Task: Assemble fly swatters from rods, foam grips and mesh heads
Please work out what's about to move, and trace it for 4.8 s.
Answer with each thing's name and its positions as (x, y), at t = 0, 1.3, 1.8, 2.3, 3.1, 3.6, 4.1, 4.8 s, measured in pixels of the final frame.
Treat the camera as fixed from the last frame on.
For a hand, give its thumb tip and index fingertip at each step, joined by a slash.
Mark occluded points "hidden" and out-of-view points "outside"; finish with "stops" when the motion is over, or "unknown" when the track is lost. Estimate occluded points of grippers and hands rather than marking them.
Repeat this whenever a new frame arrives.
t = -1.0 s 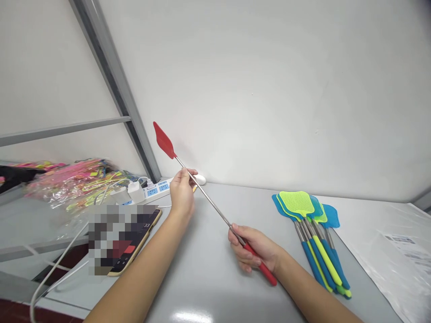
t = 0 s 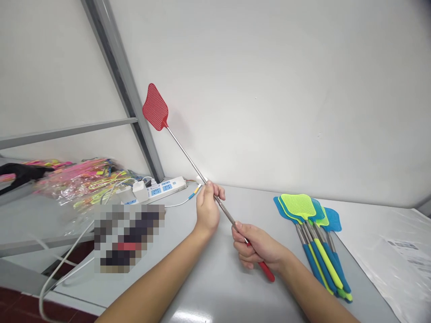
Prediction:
red telescopic fly swatter: (205, 182) (220, 207) (235, 209) (240, 213) (239, 218) (243, 218) (247, 227) (226, 213)
left hand: (210, 181)/(218, 196) (186, 171)/(195, 188) (206, 180)/(214, 192) (220, 188)/(224, 207) (184, 176)/(195, 183) (185, 179)/(199, 177) (218, 199)/(236, 200) (217, 195)/(239, 198)
right hand: (238, 222)/(245, 242) (330, 313)/outside outside outside/(362, 319) (325, 275)/(325, 269) (340, 283)/(336, 270) (288, 266)/(289, 263) (235, 227)/(234, 241)

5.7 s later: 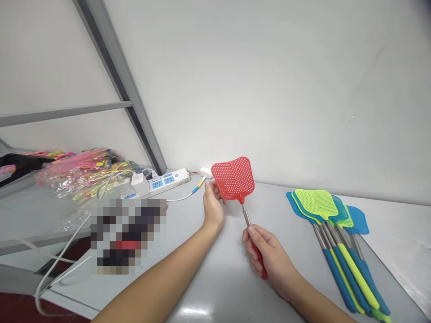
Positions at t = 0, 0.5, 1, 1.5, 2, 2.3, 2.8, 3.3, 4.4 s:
red telescopic fly swatter: (245, 213) (242, 211) (245, 209) (242, 214) (240, 219) (251, 230) (357, 217) (337, 218) (314, 225)
bunch of blue and green fly swatters: (334, 240) (334, 240) (334, 240) (334, 240) (334, 240) (334, 240) (334, 240) (334, 240) (311, 230)
left hand: (208, 182)/(224, 187) (233, 195)/(244, 206) (233, 192)/(242, 199) (204, 180)/(218, 171) (212, 184)/(220, 171) (225, 190)/(230, 172) (236, 191)/(244, 191) (234, 187)/(241, 190) (258, 205)/(262, 210)
right hand: (248, 227)/(244, 243) (246, 226)/(243, 242) (254, 222)/(249, 241) (252, 224)/(242, 245) (249, 228)/(238, 246) (258, 251)/(246, 249) (366, 233)/(355, 223) (347, 230)/(338, 220) (312, 235)/(320, 257)

